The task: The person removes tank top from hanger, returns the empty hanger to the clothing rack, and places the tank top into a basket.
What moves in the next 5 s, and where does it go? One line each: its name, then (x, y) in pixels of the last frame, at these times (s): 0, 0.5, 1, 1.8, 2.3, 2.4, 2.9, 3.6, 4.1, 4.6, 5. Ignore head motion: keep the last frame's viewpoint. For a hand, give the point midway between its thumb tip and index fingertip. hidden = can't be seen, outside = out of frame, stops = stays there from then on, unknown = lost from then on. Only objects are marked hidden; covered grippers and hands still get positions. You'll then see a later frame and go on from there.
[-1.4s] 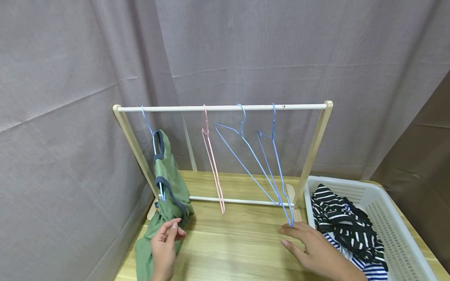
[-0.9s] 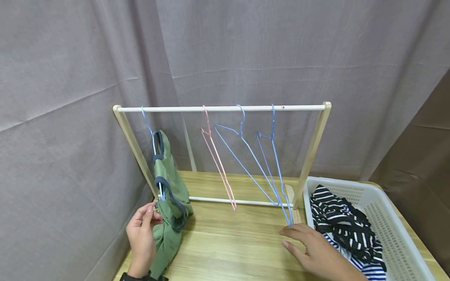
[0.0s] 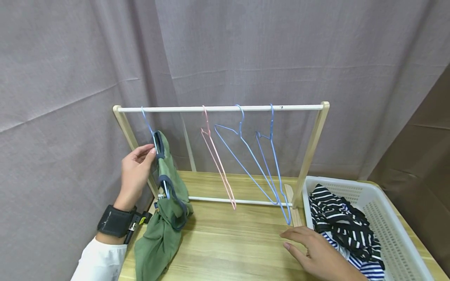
green tank top: (167, 212) (169, 212) (169, 213) (168, 211) (170, 217) (172, 218) (185, 221) (164, 223) (165, 225) (172, 229) (176, 231)
light blue wire hanger: (157, 151) (164, 152) (165, 153) (166, 147) (176, 158) (179, 162) (192, 189) (193, 198) (196, 202) (201, 211) (207, 216)
left hand: (163, 147) (174, 146) (175, 148) (177, 144) (187, 159) (191, 163) (204, 188) (214, 207) (217, 210) (229, 219) (238, 226)
right hand: (288, 240) (289, 240) (289, 241) (289, 242) (290, 240) (290, 241) (290, 244) (289, 245) (282, 241) (254, 237) (245, 237)

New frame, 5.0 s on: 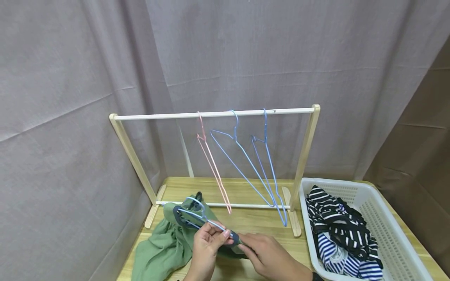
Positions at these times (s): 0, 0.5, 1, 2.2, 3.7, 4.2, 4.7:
green tank top: (174, 237) (174, 239) (175, 240) (169, 238) (205, 236) (205, 236) (198, 234)
light blue wire hanger: (205, 220) (204, 221) (204, 221) (197, 216) (195, 222) (192, 228) (185, 226)
left hand: (235, 230) (236, 231) (234, 230) (219, 216) (210, 217) (206, 226) (193, 228)
right hand: (242, 240) (244, 242) (246, 245) (259, 242) (272, 238) (276, 225) (275, 214)

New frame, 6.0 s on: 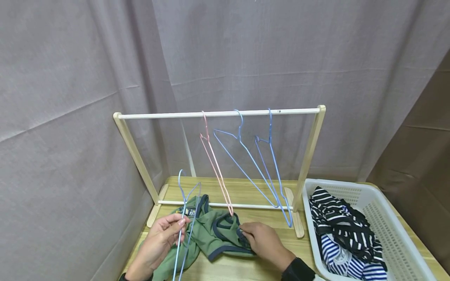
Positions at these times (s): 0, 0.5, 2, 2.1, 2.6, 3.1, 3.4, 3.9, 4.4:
light blue wire hanger: (185, 219) (184, 218) (173, 175) (173, 168) (174, 151) (173, 158) stops
left hand: (196, 221) (196, 220) (185, 177) (185, 171) (184, 151) (183, 154) (179, 154) (180, 157) (175, 164)
right hand: (248, 229) (248, 242) (247, 248) (247, 248) unknown

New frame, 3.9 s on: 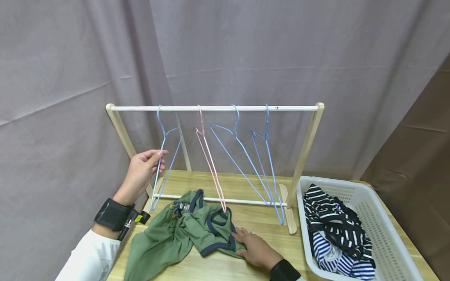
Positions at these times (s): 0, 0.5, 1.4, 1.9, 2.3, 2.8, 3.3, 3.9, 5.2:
green tank top: (185, 230) (185, 230) (185, 230) (185, 230) (185, 230) (185, 230) (185, 230) (186, 231) (211, 238)
left hand: (174, 152) (169, 159) (172, 203) (179, 222) (180, 228) (182, 229) (182, 231) (178, 234) (180, 238)

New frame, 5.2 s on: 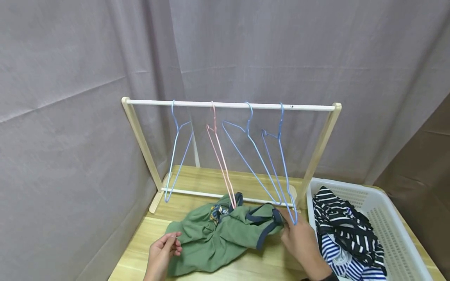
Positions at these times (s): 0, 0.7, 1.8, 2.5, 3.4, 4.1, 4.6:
green tank top: (219, 234) (213, 237) (208, 239) (208, 239) (213, 237) (215, 239) (218, 240)
left hand: (188, 232) (184, 234) (185, 236) (191, 233) (197, 234) (195, 235) (196, 237)
right hand: (289, 215) (266, 199) (229, 224) (234, 221) (239, 217) (246, 215) (251, 218)

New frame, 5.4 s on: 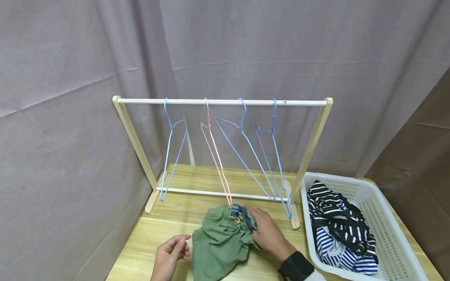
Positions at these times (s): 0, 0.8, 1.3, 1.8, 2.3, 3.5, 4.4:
green tank top: (224, 238) (238, 237) (251, 235) (259, 233) (269, 229) (297, 204) (313, 188)
left hand: (196, 235) (198, 238) (204, 240) (206, 240) (207, 241) (208, 244) (208, 245)
right hand: (259, 216) (272, 215) (282, 213) (289, 210) (295, 204) (327, 183) (353, 165)

